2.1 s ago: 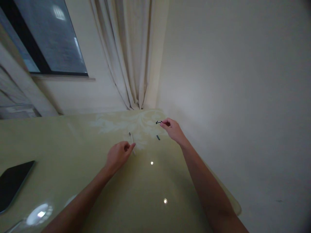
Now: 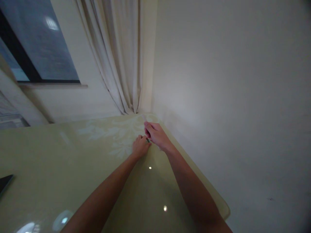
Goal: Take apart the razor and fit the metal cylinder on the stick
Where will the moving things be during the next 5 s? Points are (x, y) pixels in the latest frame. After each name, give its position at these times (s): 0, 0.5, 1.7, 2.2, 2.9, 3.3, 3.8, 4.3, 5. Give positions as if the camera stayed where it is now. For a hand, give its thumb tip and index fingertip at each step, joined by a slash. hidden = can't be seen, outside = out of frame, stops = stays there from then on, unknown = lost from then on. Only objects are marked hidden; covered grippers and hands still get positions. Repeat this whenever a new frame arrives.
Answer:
green and black razor cartridge: (148, 140) (124, 140) (107, 139) (113, 138) (113, 143) (112, 142) (112, 140) (106, 137) (106, 139)
beige toothbrush: (148, 129) (141, 133) (129, 139) (132, 137) (128, 139) (127, 140) (128, 140) (129, 132) (120, 139)
left hand: (149, 143)/(147, 140) (124, 144)/(125, 137) (115, 141)/(112, 133) (112, 144)/(115, 138) (118, 149)/(117, 135) (117, 146)/(114, 136) (114, 145)/(113, 136) (112, 143)/(110, 130) (112, 143)/(111, 131)
right hand: (144, 121)/(146, 134) (132, 133)/(134, 140) (115, 139)/(117, 142) (119, 134)/(124, 137) (114, 134)/(120, 141) (109, 139)/(116, 145) (110, 142)/(114, 144) (123, 126)/(127, 141) (114, 134)/(126, 149)

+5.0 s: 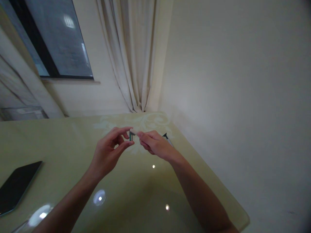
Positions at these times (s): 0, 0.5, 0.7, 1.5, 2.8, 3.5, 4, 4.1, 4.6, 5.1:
right hand: (137, 132)/(146, 147) (137, 131)/(147, 146) (137, 132)/(147, 146) (136, 135)/(148, 147) (137, 133)/(141, 148) (136, 134)/(140, 149) (137, 135)/(139, 150) (136, 136)/(139, 150) (137, 133)/(139, 148) (138, 131)/(141, 146)

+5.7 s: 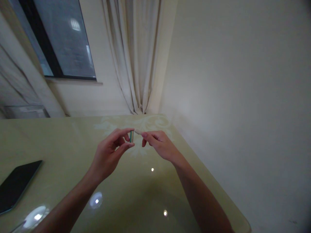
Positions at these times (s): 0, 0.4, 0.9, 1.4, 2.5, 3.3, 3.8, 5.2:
beige toothbrush: (144, 135) (141, 139) (143, 138) (141, 141) (143, 137) (144, 136) (142, 138) (145, 135)
right hand: (141, 133)/(141, 148) (138, 136)/(139, 151) (138, 137)/(139, 151) (138, 138)/(139, 153) (141, 134)/(140, 148) (140, 134)/(140, 148) (139, 135)/(138, 150) (141, 134)/(148, 148)

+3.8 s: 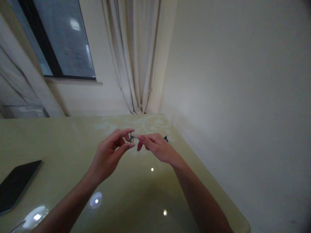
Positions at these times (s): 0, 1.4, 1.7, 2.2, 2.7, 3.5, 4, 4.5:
left hand: (132, 142)/(134, 131) (131, 142)/(133, 131) (132, 141)/(133, 130) (132, 142)/(134, 131) (137, 145)/(138, 134) (137, 145)/(136, 141) (136, 145)/(135, 136) (136, 147)/(136, 135)
right hand: (139, 136)/(138, 151) (141, 134)/(148, 148) (142, 136)/(149, 148) (141, 138)/(149, 149) (133, 142)/(137, 147) (133, 144)/(142, 152) (140, 137)/(136, 148) (141, 138)/(137, 147)

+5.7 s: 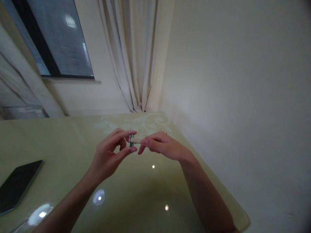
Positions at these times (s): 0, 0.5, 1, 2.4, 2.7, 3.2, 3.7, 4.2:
beige toothbrush: (143, 142) (145, 137) (142, 142) (142, 136) (142, 137) (142, 137) (143, 135) (139, 142)
right hand: (141, 140)/(139, 154) (142, 136)/(144, 150) (140, 138)/(142, 153) (140, 134)/(140, 148) (140, 134)/(140, 148) (140, 134)/(140, 147) (140, 135)/(140, 148) (139, 139)/(139, 152)

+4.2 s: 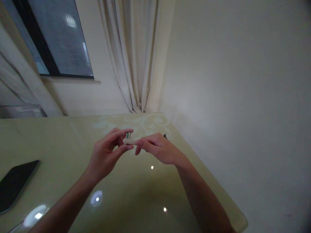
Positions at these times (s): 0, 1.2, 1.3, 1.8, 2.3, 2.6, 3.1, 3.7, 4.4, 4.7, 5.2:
green and black razor cartridge: (128, 137) (129, 141) (129, 140) (129, 141) (130, 140) (153, 145) (158, 140) (157, 141) (155, 139) (154, 138) (118, 149)
beige toothbrush: hidden hidden hidden hidden hidden (182, 135) (178, 137) (176, 140) (176, 143) (177, 145) (177, 148)
left hand: (132, 143)/(133, 131) (133, 144)/(133, 131) (133, 144)/(133, 131) (133, 144)/(133, 132) (135, 145)/(134, 135) (156, 148)/(155, 142) (160, 143)/(158, 138) (161, 144)/(157, 137) (139, 172)/(140, 160) (140, 171)/(143, 161) (139, 173)/(145, 168)
right hand: (138, 139)/(138, 152) (138, 137)/(138, 152) (138, 137)/(138, 151) (136, 136)/(138, 150) (154, 128)/(153, 135) (173, 131)/(170, 137) (172, 138)/(171, 139) (172, 138)/(172, 138) unknown

